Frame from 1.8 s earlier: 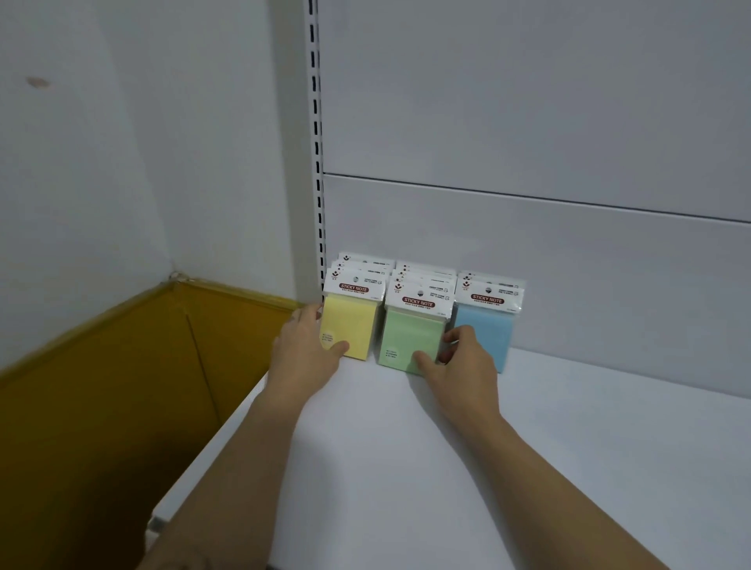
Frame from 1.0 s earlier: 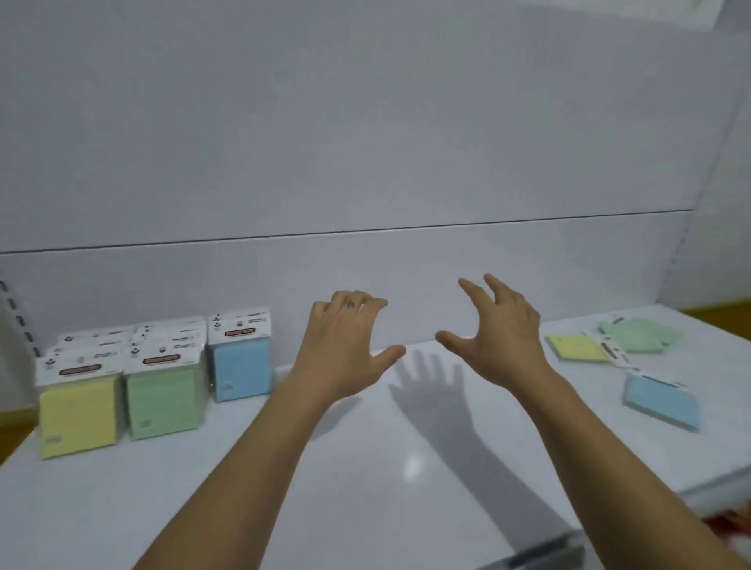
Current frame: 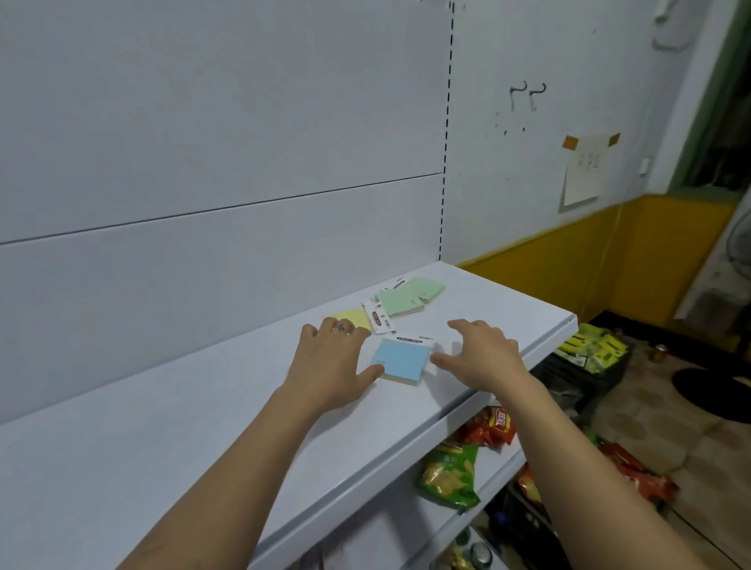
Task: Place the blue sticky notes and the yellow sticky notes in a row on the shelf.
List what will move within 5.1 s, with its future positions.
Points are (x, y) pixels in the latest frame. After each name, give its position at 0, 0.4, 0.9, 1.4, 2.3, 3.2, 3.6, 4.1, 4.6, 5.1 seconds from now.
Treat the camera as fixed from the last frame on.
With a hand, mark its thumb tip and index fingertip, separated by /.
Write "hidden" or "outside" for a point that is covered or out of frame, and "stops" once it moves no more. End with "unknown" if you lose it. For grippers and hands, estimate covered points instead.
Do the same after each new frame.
blue sticky note pack: (402, 357) (407, 353) (397, 358) (284, 352) (279, 353) (285, 346) (286, 345) (291, 345) (290, 343) (201, 370)
yellow sticky note pack: (358, 319) (358, 319) (358, 319) (353, 320) (347, 336) (353, 342) (351, 342) (355, 328) (351, 325) (305, 327)
left hand: (382, 358)/(369, 323) (419, 359)/(391, 343) (413, 374)/(373, 335) (280, 354)/(260, 332) (261, 355)/(258, 347) (279, 354)/(267, 348) (279, 354)/(269, 346) (281, 363)/(270, 345) (285, 367)/(274, 357) (195, 405)/(183, 393)
right hand: (430, 350)/(451, 316) (451, 342)/(457, 333) (449, 339)/(458, 328) (359, 346)/(357, 312) (343, 340)/(362, 341) (342, 347)/(376, 346) (350, 353)/(366, 325) (361, 339)/(366, 334) (363, 340)/(360, 331) (315, 344)/(312, 333)

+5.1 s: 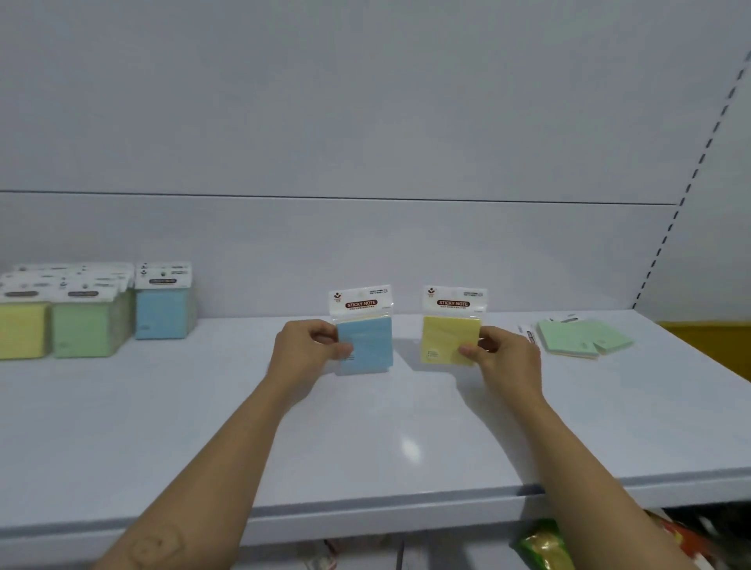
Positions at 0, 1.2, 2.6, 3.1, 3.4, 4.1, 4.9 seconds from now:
blue sticky note pack: (363, 331) (179, 302) (158, 305) stops
yellow sticky note pack: (452, 328) (215, 300) (211, 305) (123, 292) (42, 308) (12, 325) outside
left hand: (351, 358)/(345, 344) (148, 304)/(143, 292) (160, 313)/(158, 306) (101, 315)/(91, 300) (13, 326)/outside outside outside
right hand: (462, 347)/(461, 336) (223, 319)/(224, 309) (220, 323)/(224, 315) (132, 314)/(134, 302) (59, 334)/(68, 319) outside/(49, 369) (4, 409)/(50, 370)

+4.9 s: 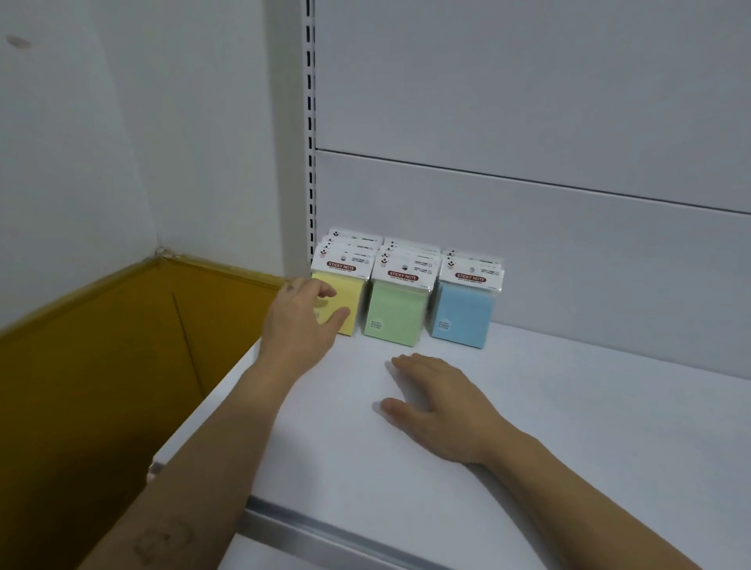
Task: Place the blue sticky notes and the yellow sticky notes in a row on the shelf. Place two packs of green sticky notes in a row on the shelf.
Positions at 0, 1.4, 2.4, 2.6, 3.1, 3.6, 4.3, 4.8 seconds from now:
left hand: (346, 307)/(333, 295) outside outside outside outside outside outside outside
right hand: (381, 397)/(391, 356) outside outside outside outside outside outside outside

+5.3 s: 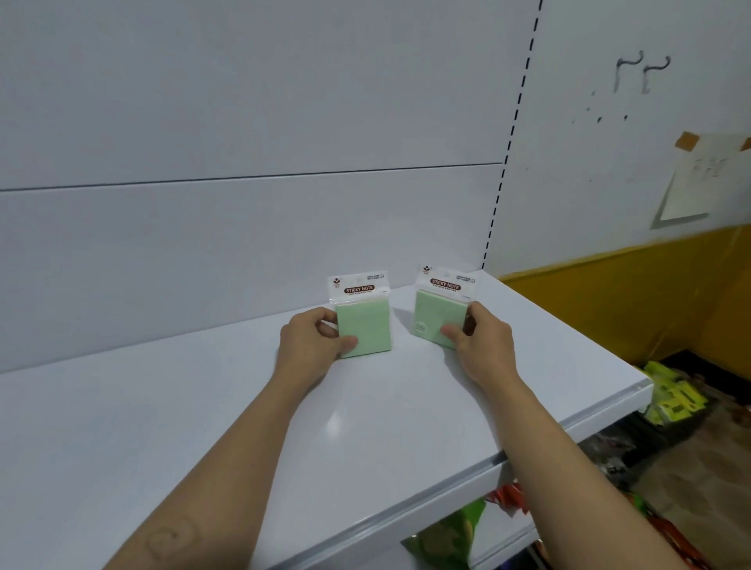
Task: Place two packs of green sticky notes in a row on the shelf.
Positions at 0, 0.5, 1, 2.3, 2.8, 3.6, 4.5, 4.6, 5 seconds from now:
green sticky note pack: (361, 316) (257, 294) outside outside outside outside outside outside hidden
green sticky note pack: (442, 308) (353, 277) (74, 295) outside outside outside outside outside outside
left hand: (356, 345)/(345, 330) (245, 324)/(237, 312) outside outside outside outside outside outside outside
right hand: (447, 327)/(455, 320) (369, 291)/(369, 285) (112, 302)/(104, 287) outside outside outside outside outside outside

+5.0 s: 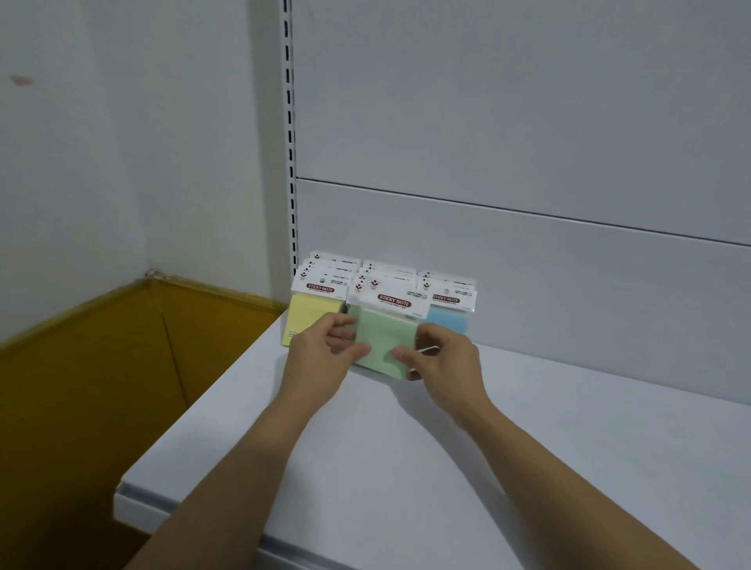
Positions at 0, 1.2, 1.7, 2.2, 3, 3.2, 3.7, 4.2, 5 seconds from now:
green sticky note pack: (387, 333) (374, 332) (373, 333) (374, 333) (365, 330) stops
left hand: (370, 347)/(357, 321) (373, 360)/(368, 320) (373, 360)/(368, 321) (388, 360)/(381, 331) (447, 354)/(443, 312) (440, 351)/(436, 308) (433, 358)/(429, 305) (427, 348)/(430, 302) (434, 338)/(426, 311)
right hand: (395, 350)/(400, 338) (378, 419)/(412, 370) (382, 425)/(411, 372) (389, 409)/(416, 362) (486, 358)/(515, 300) (478, 360)/(499, 312) (442, 353)/(455, 330) (453, 348)/(465, 330) (458, 348)/(465, 325)

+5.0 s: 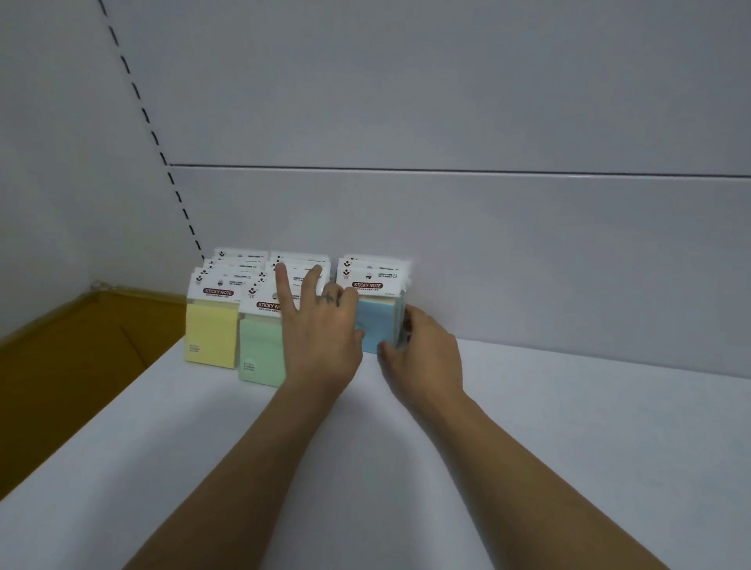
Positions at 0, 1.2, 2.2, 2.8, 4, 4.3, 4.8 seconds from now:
blue sticky note pack: (374, 315) (369, 310) (336, 306) stops
green sticky note pack: (264, 340) (264, 340) (264, 340) (269, 340) (297, 327) stops
left hand: (354, 335)/(341, 304) (340, 325)/(334, 283) (246, 351)/(254, 275) (259, 361)/(268, 281) (260, 349)/(259, 289) (247, 341)/(238, 277) (212, 345)/(192, 256)
right hand: (382, 344)/(393, 314) (378, 330)/(405, 306) (288, 304)/(300, 287) (269, 373)/(287, 327) (289, 333)/(319, 321) (287, 333)/(327, 308) (236, 338)/(248, 291)

